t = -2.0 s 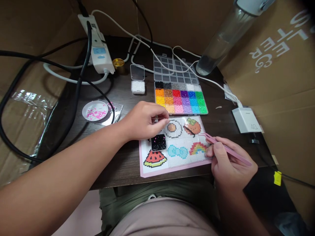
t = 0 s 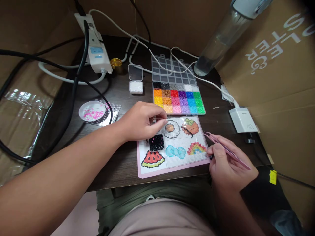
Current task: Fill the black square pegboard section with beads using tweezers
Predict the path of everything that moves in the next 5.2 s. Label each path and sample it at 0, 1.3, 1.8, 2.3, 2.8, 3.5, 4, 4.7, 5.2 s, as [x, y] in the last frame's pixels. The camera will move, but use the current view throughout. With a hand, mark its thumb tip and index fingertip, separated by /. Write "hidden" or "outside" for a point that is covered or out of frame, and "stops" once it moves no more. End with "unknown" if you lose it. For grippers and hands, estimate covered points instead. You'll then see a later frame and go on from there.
pink tweezers: [228, 150] [187, 159] [184, 159] [179, 159] [179, 160] [223, 151] [216, 149] [214, 149] [212, 148]
right hand: [216, 143]/[216, 137] [175, 155]/[170, 152] [171, 157]/[167, 152] [168, 157]/[162, 154] [168, 157]/[162, 154] [209, 145]/[210, 139] [203, 145]/[203, 138] [202, 145]/[202, 138] [200, 144]/[200, 138]

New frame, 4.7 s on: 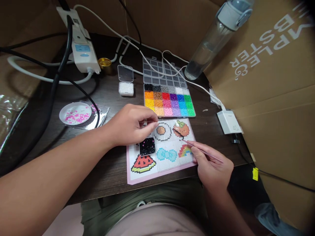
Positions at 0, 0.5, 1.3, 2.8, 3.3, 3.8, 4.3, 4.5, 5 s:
pink tweezers: [203, 151] [202, 150] [211, 154] [174, 167] [177, 166] [179, 168] [176, 167] stops
right hand: [192, 147]/[192, 141] [191, 147]/[191, 141] [199, 149]/[200, 144] [163, 163]/[157, 161] [165, 164]/[160, 161] [167, 165]/[164, 161] [164, 163]/[159, 161] stops

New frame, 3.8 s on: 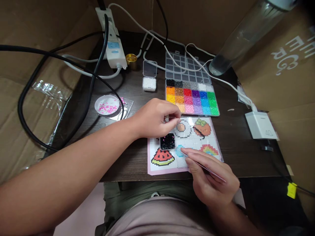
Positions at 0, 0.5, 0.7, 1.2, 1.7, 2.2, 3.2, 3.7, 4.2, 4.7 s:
pink tweezers: [202, 165] [198, 163] [198, 163] [198, 163] [200, 163] [201, 163] [203, 162] [244, 154] [231, 151] [231, 151]
right hand: [187, 160]/[187, 156] [185, 158]/[182, 155] [185, 157]/[181, 154] [185, 157]/[181, 154] [186, 158]/[182, 154] [186, 158]/[183, 154] [189, 158]/[187, 155] [227, 146]/[226, 142] [218, 144]/[215, 139] [218, 144]/[216, 140]

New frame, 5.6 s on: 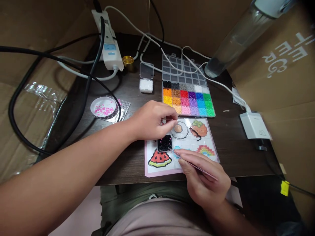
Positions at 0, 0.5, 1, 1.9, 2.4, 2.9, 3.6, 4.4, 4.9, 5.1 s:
pink tweezers: [195, 166] [194, 164] [196, 164] [238, 157] [227, 153] [224, 151] [228, 153] [226, 152] [236, 156] [238, 154]
right hand: [182, 160]/[179, 158] [183, 159]/[178, 157] [183, 160]/[180, 157] [224, 148]/[219, 141] [214, 147]/[214, 141] [212, 146]/[211, 140] [213, 147]/[213, 141] [214, 146]/[212, 141] [220, 148]/[220, 142] [225, 146]/[223, 142]

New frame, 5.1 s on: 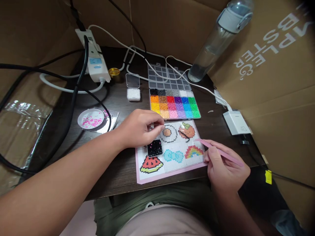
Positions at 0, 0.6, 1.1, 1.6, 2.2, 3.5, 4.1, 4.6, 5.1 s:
pink tweezers: [221, 152] [223, 146] [222, 146] [224, 147] [227, 147] [229, 148] [232, 153] [185, 174] [181, 168]
right hand: [210, 145]/[209, 142] [212, 142]/[211, 138] [213, 141]/[212, 138] [215, 140]/[214, 138] [219, 140]/[217, 137] [223, 142]/[221, 141] [223, 147]/[225, 142] [172, 169]/[169, 162] [171, 164]/[166, 160]

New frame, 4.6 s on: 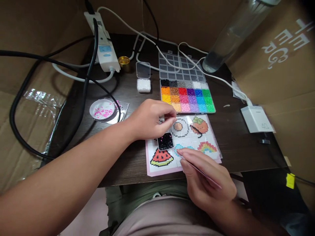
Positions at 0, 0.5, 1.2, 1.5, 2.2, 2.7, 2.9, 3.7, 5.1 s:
pink tweezers: [199, 169] [195, 163] [194, 165] [195, 163] [193, 165] [234, 163] [240, 151] [227, 150] [227, 151]
right hand: [183, 163]/[183, 156] [183, 158]/[178, 154] [181, 160]/[178, 156] [182, 160]/[179, 154] [181, 160]/[177, 157] [213, 155]/[217, 148] [227, 144]/[226, 139] [214, 145]/[213, 139] [212, 146]/[213, 140]

